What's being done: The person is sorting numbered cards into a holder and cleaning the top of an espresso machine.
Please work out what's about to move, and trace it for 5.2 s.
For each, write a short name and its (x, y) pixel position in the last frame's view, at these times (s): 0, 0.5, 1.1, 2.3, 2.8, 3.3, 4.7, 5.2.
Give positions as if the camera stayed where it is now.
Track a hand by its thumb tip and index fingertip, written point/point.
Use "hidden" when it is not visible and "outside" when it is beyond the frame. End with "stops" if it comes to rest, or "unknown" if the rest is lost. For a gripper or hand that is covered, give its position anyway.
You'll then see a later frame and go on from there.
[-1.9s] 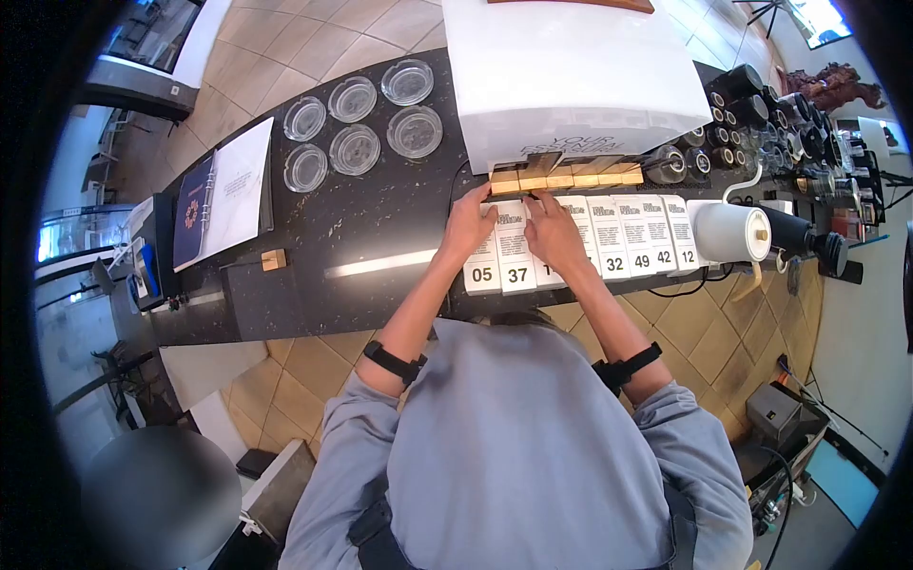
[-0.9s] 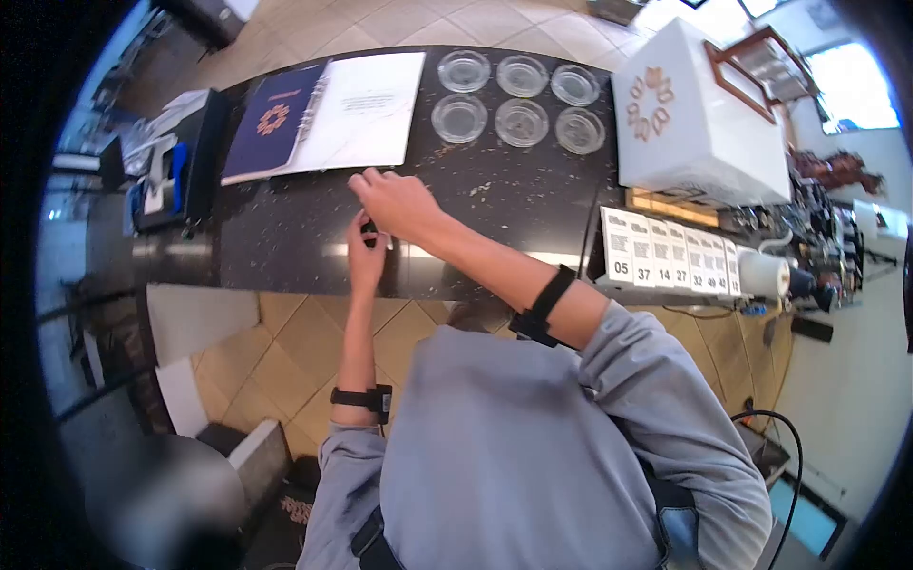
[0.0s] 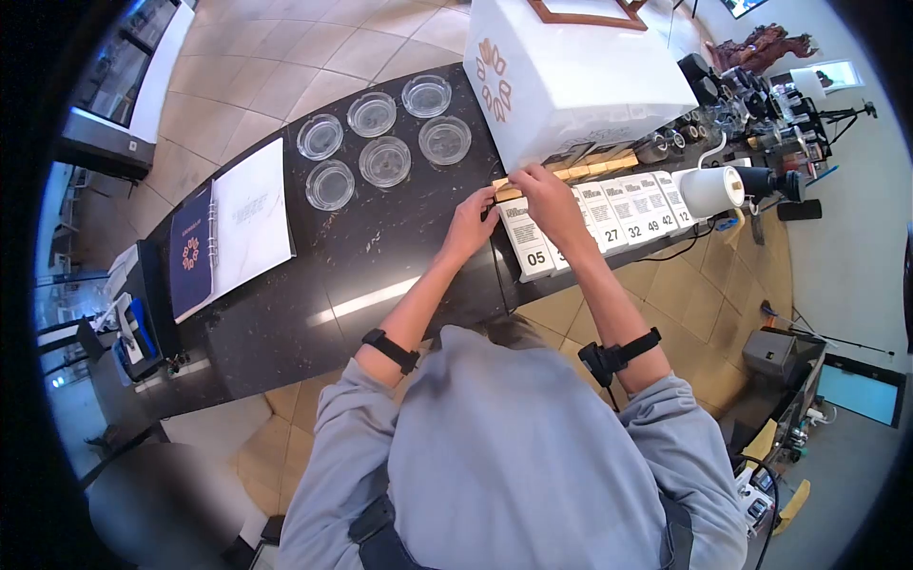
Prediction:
white card numbered 12: (675, 199) (675, 199) (675, 199) (676, 198) (666, 201) (663, 202) (662, 202) (651, 202)
left hand: (499, 209)/(497, 189) (507, 196)/(504, 182) (528, 272)/(536, 247) (654, 248)/(666, 218) (654, 242)/(671, 215) (651, 242)/(670, 215) (650, 245)/(667, 213) (659, 245)/(679, 215)
right hand: (528, 192)/(516, 181) (576, 212)/(567, 187) (570, 275)/(561, 253) (676, 224)/(679, 209) (672, 231)/(672, 212) (670, 233)/(674, 215) (672, 234)/(680, 211) (680, 231)/(684, 214)

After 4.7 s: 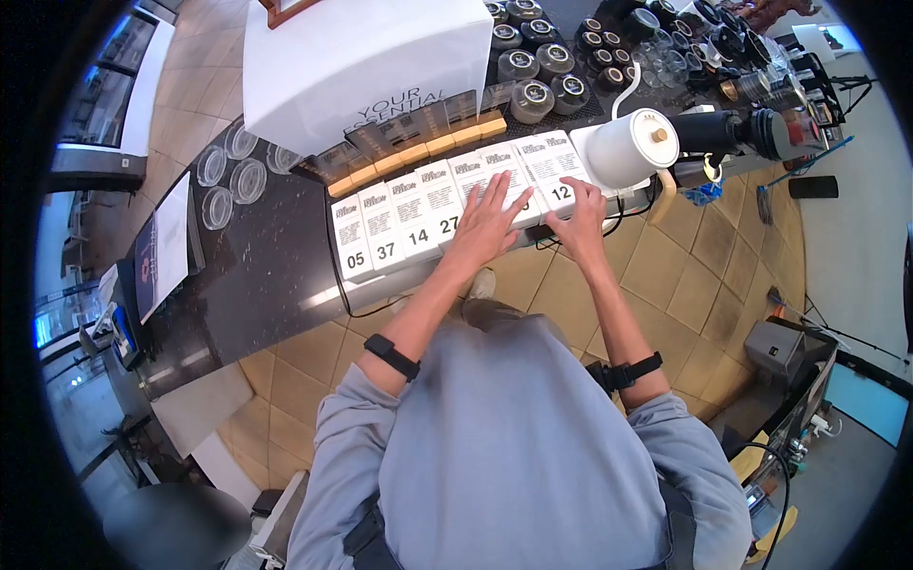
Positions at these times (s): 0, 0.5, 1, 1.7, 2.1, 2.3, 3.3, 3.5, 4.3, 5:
left hand: (515, 232)/(533, 187) (531, 230)/(556, 187) (535, 222)/(553, 181) (535, 222)/(532, 168) (521, 232)/(516, 182) (447, 235)/(428, 197) (362, 253)/(340, 241) stops
right hand: (553, 213)/(564, 181) (575, 208)/(581, 185) (570, 201)/(573, 183) (543, 209)/(548, 189) (540, 211)/(544, 188) (532, 210)/(541, 183) (544, 189)/(557, 163) stops

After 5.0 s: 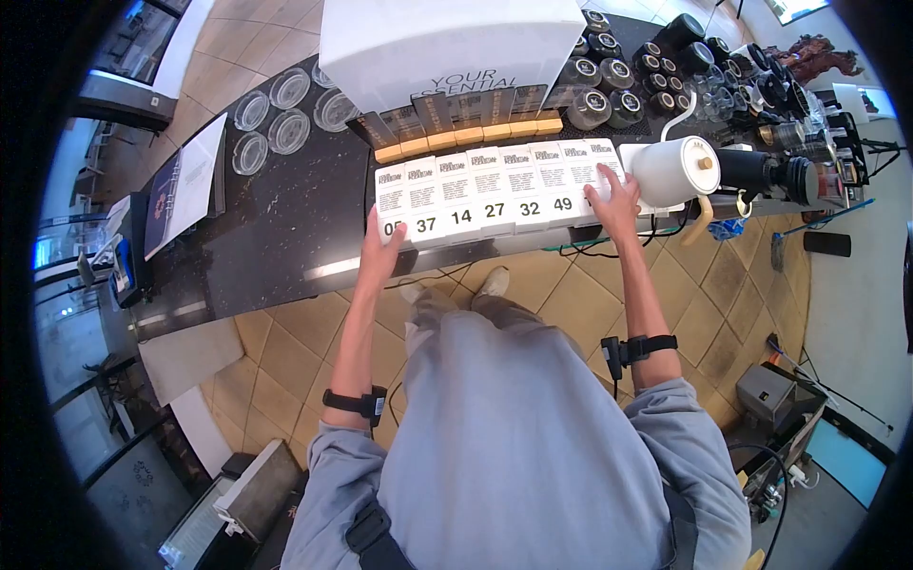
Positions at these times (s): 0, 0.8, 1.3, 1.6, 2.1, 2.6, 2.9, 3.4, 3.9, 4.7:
left hand: (403, 224)/(384, 206) (381, 229)/(379, 221) (380, 230)/(381, 220) (373, 231)/(382, 216) (385, 234)/(387, 212) (392, 232)/(389, 204) (405, 269)/(408, 258) (513, 369)/(506, 361) (558, 331)/(550, 328) (715, 352)/(709, 348)
right hand: (586, 190)/(601, 167) (593, 184)/(611, 167) (511, 197)/(537, 172) (419, 221)/(438, 188) (403, 237)/(412, 205) (414, 256)/(419, 231) (525, 373)/(522, 372) (496, 465)/(487, 466) (554, 468)/(550, 466) (644, 456)/(644, 452)

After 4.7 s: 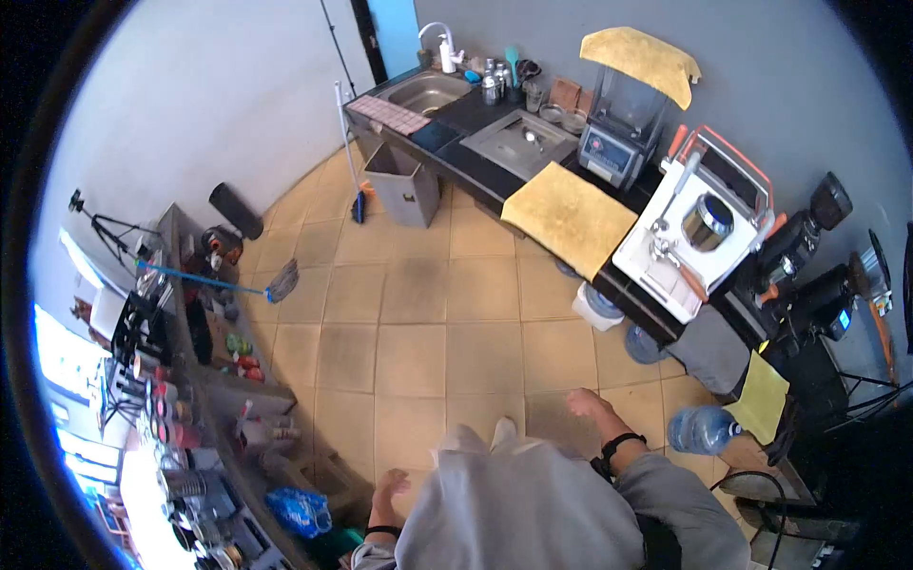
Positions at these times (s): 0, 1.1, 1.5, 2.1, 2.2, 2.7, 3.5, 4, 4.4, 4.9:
clear glass ashtray: (552, 113) (552, 113) (552, 113) (556, 116) (555, 116) (544, 112) (545, 210) (575, 420) (629, 549) outside
clear glass ashtray: (575, 121) (575, 121) (575, 121) (574, 120) (575, 120) (573, 113) (555, 266) (509, 511) outside outside
left hand: (405, 471)/(408, 473) (513, 140)/(521, 130) (546, 123)/(554, 108) (556, 129)/(565, 113) (556, 128)/(563, 114) (542, 126)/(554, 108) (525, 213)/(565, 216) (549, 410)/(593, 438) (609, 543)/(636, 560) outside
right hand: (572, 401)/(568, 404) (543, 124)/(548, 117) (561, 119)/(576, 108) (563, 119)/(579, 107) (563, 120)/(578, 108) (560, 116)/(581, 104) (534, 244)/(577, 274) (504, 485)/(517, 534) outside outside

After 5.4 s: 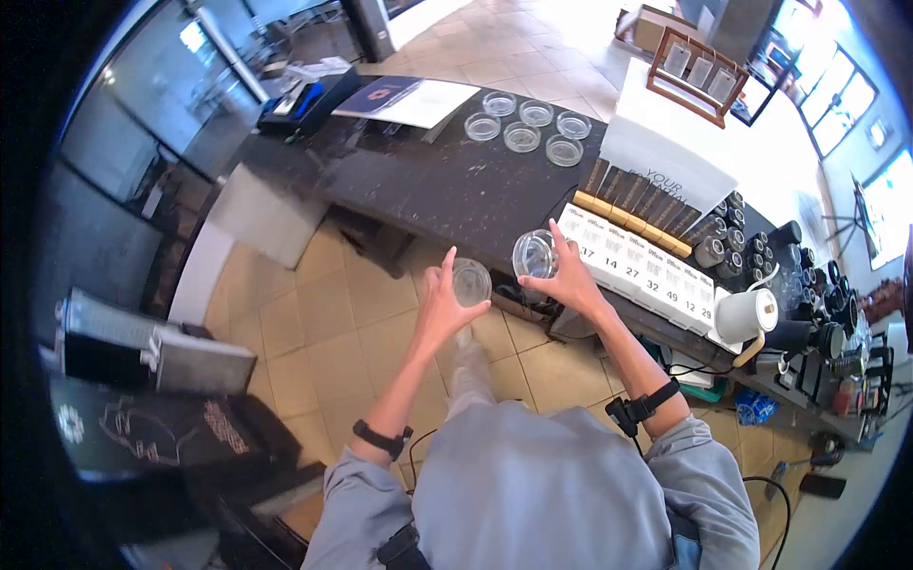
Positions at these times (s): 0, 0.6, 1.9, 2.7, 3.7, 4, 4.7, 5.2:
clear glass ashtray: (468, 282) (504, 167) (505, 156) (507, 161) hidden hidden hidden hidden
clear glass ashtray: (536, 256) (540, 178) (543, 171) (543, 159) hidden hidden hidden hidden
left hand: (486, 307)/(456, 255) (506, 188)/(502, 151) (505, 177)/(505, 138) (505, 183)/(501, 142) (575, 418)/(571, 410) (599, 424)/(596, 417) (699, 553)/(697, 549) (705, 562)/(704, 558)
right hand: (525, 287)/(553, 224) (524, 191)/(569, 171) (529, 184)/(565, 164) (537, 186)/(562, 161) (501, 527)/(496, 526) (502, 539)/(496, 537) outside outside

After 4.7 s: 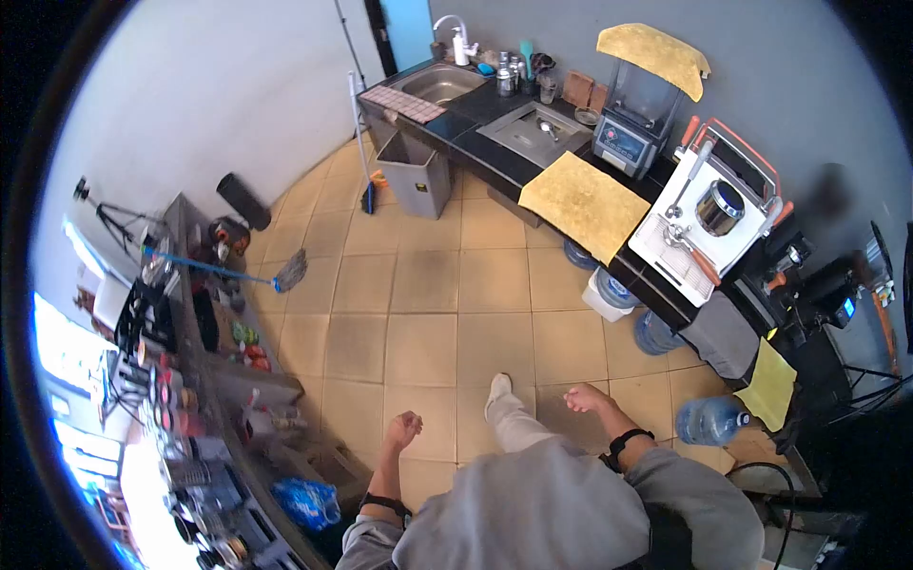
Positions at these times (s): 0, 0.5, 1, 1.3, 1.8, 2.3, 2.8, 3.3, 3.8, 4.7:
clear glass ashtray: (586, 117) (586, 117) (586, 117) (586, 117) (588, 115) (561, 111) (537, 146) (504, 329) (564, 466) outside
left hand: (418, 416)/(419, 422) (400, 342)/(400, 346) (443, 162)/(442, 167) (478, 133)/(477, 134) (475, 149)/(477, 144) (479, 155)/(480, 153) (531, 138)/(531, 151) (519, 311)/(514, 318) (579, 453)/(570, 451) outside
right hand: (566, 398)/(568, 404) (526, 276)/(525, 278) (530, 131)/(532, 130) (562, 115)/(577, 107) (575, 115)/(606, 112) (547, 112)/(576, 107) (516, 142)/(561, 142) (484, 305)/(526, 348) (553, 446)/(589, 493) outside

